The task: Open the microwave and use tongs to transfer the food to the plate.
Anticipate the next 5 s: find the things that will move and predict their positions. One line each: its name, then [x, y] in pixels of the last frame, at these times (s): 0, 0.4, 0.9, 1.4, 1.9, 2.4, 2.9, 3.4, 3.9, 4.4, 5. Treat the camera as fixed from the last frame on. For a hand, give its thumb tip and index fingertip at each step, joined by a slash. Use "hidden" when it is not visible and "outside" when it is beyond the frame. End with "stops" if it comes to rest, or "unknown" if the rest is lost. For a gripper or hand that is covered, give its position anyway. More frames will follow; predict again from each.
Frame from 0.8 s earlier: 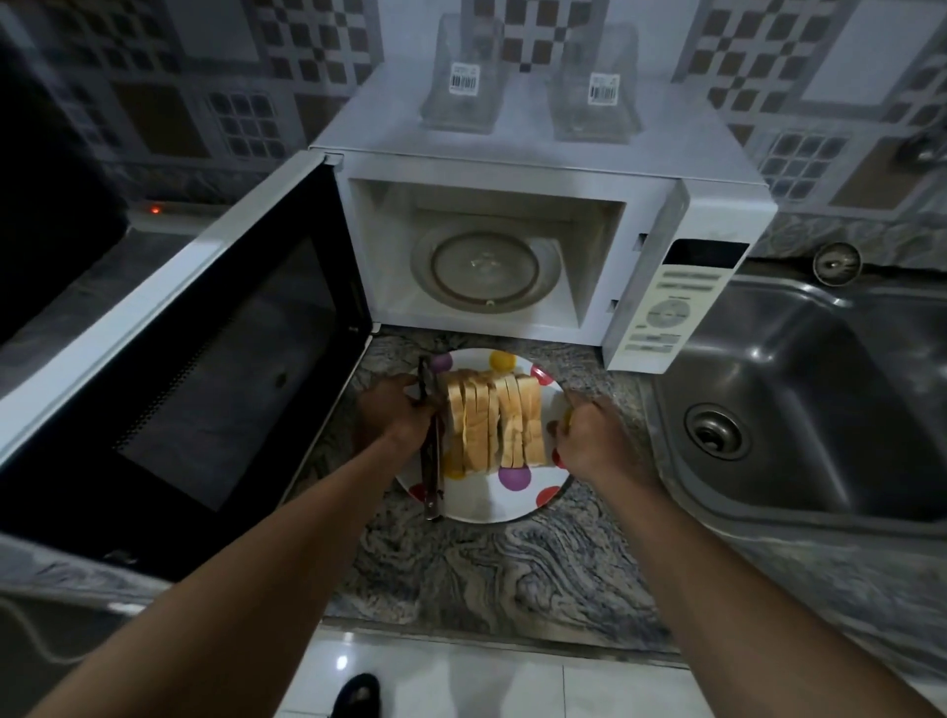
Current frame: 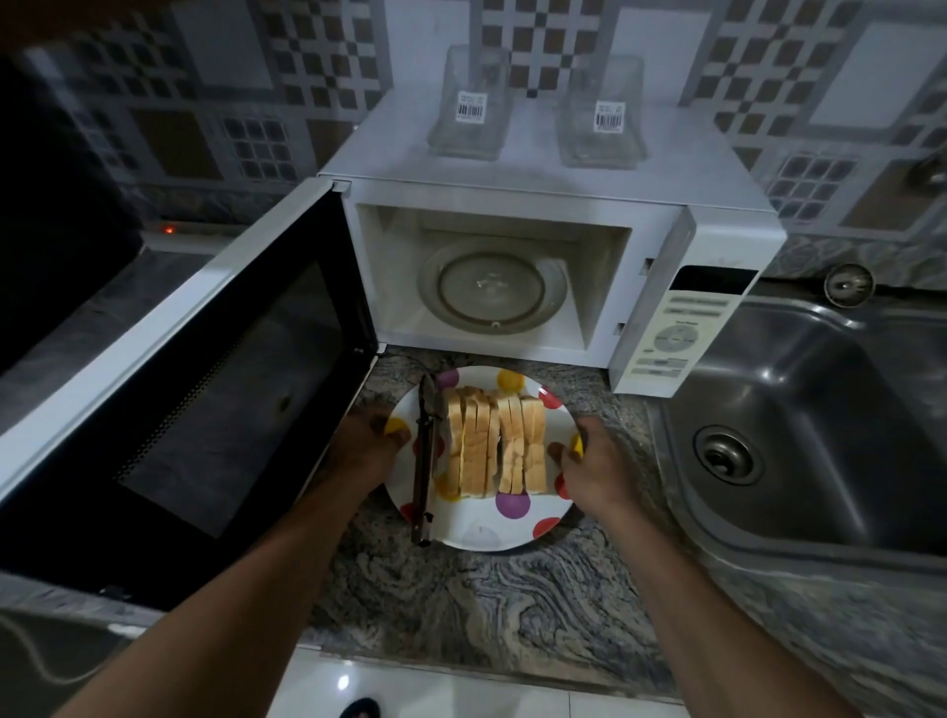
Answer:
polka-dot plate with bread slices and tongs: [482, 457] [488, 450] [496, 508] outside hidden hidden hidden outside outside outside outside
left hand: [404, 433]/[396, 425] [405, 421]/[407, 415] [391, 457]/[412, 419] [233, 661]/[265, 589] outside outside outside outside outside [44, 403]/[48, 375] [65, 406]/[76, 387]
right hand: [558, 441]/[564, 424] [561, 431]/[575, 417] [583, 468]/[592, 430] [565, 690]/[577, 594] outside outside outside outside [102, 434]/[122, 400] [146, 423]/[182, 394] [165, 419]/[200, 392]

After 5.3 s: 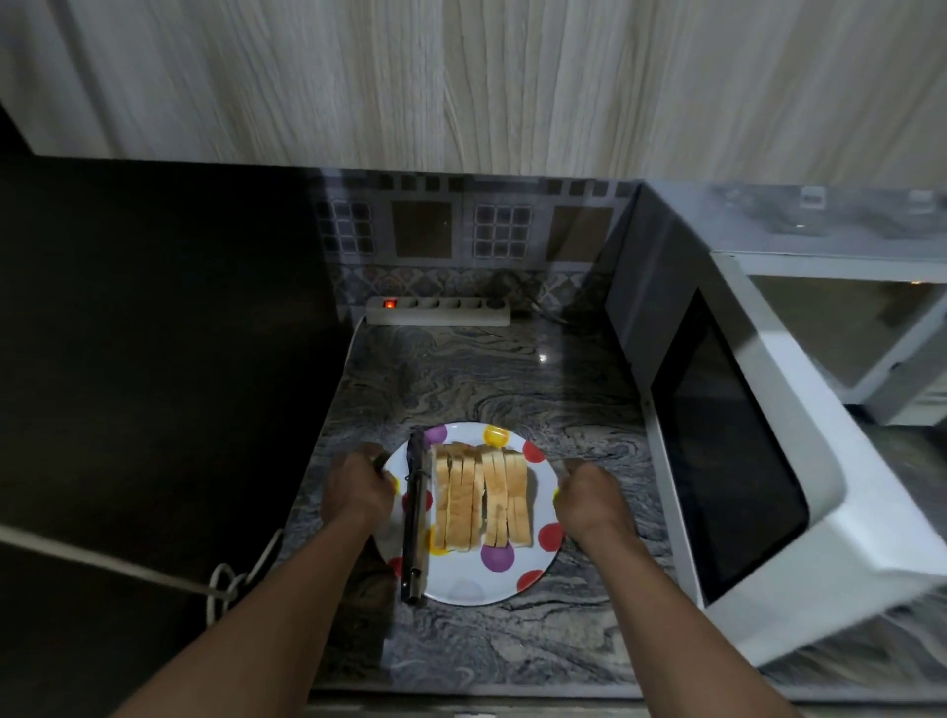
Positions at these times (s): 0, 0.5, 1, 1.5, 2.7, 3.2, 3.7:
white microwave door with dark window: [752, 452] [752, 452] [752, 444] [862, 454] [853, 340] [871, 337] [881, 332]
left hand: [383, 474]/[385, 455] [536, 371]/[542, 356] [742, 374]/[806, 325] [903, 371]/[900, 328] [924, 288]/[893, 243] [929, 272]/[887, 234] [929, 266]/[885, 234]
right hand: [564, 486]/[558, 475] [619, 455]/[633, 403] [825, 479]/[864, 398] outside outside outside/[946, 243] outside

